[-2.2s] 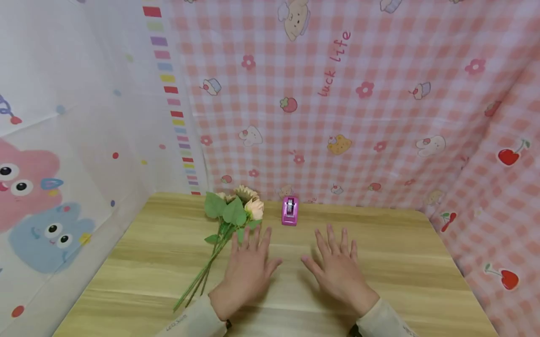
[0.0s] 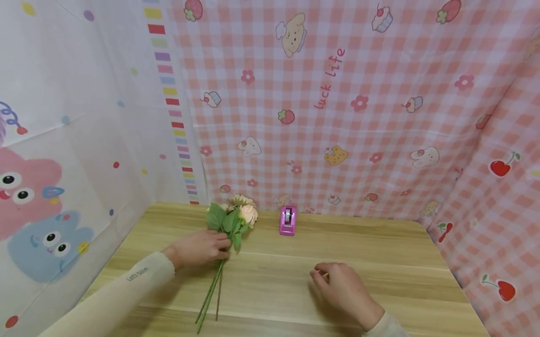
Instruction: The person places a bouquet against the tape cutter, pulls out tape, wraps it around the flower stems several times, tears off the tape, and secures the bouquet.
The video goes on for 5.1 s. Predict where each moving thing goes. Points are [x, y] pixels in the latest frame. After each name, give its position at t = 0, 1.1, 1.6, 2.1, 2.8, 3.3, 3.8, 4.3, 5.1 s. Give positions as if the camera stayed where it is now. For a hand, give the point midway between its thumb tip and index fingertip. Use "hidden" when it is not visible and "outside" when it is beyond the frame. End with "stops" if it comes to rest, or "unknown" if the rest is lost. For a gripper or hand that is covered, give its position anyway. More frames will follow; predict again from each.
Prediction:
artificial flower bouquet: [228, 232] [229, 238] [237, 244] [236, 242] [233, 236] stops
left hand: [225, 250] [253, 242] [262, 251] [264, 249] [280, 221] [284, 223] stops
right hand: [308, 268] [312, 255] [302, 251] [295, 249] [292, 221] [288, 222] stops

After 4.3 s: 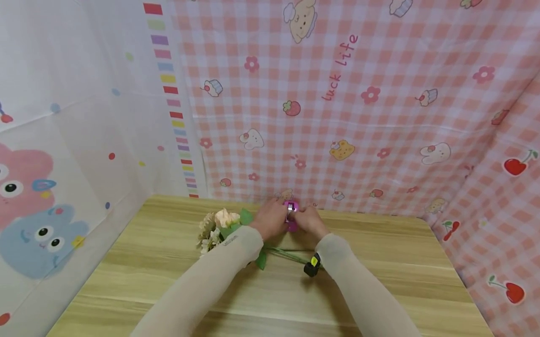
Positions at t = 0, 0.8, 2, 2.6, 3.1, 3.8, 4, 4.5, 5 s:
left hand: [286, 219] [285, 222] [285, 221] [275, 243] [273, 249] [275, 253] [272, 253] stops
right hand: [289, 214] [290, 217] [290, 246] [290, 252] stops

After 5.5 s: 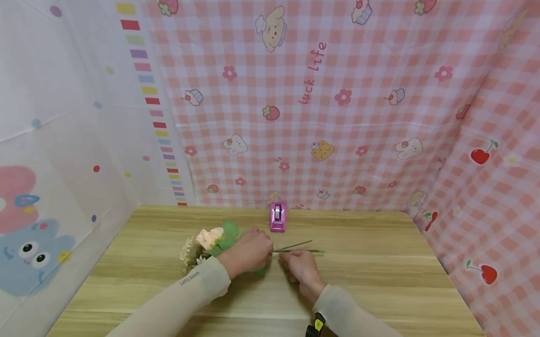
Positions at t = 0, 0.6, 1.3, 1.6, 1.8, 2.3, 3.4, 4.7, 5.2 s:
left hand: [264, 252] [265, 250] [265, 251] [263, 250] [263, 249] [263, 248] [270, 248] [273, 245] [268, 244]
right hand: [278, 254] [277, 253] [278, 249] [275, 249] [280, 245] [281, 249] [280, 248] [279, 244] [281, 243]

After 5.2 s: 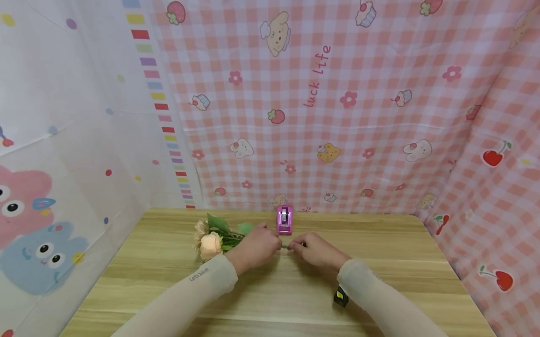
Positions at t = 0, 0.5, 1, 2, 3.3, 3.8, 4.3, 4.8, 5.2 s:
left hand: [274, 247] [274, 247] [277, 245] [275, 239] [276, 241] [274, 239] [278, 240] stops

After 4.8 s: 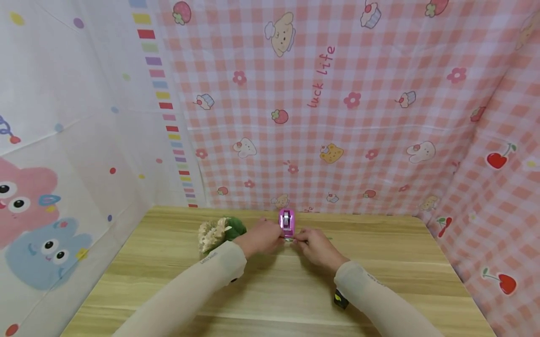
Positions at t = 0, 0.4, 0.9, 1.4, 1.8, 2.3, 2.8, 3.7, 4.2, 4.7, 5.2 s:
artificial flower bouquet: [230, 233] [233, 234] [236, 232] [234, 235] [230, 238] [234, 239] [235, 239] [235, 239] [230, 241] [224, 244] [221, 246]
left hand: [281, 239] [282, 237] [279, 234] [279, 237] [282, 238] [281, 239] [281, 236] [281, 238] [281, 244] [281, 247] [281, 254]
right hand: [290, 238] [290, 235] [290, 237] [290, 237] [289, 237] [288, 237] [288, 238] [288, 238] [289, 241] [290, 245] [292, 253]

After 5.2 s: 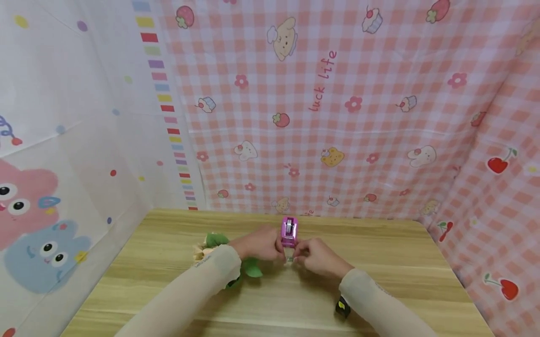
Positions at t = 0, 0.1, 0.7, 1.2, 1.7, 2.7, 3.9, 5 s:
artificial flower bouquet: [221, 249] [222, 249] [221, 254] [222, 254] [223, 249] [229, 243] [233, 240] [235, 235]

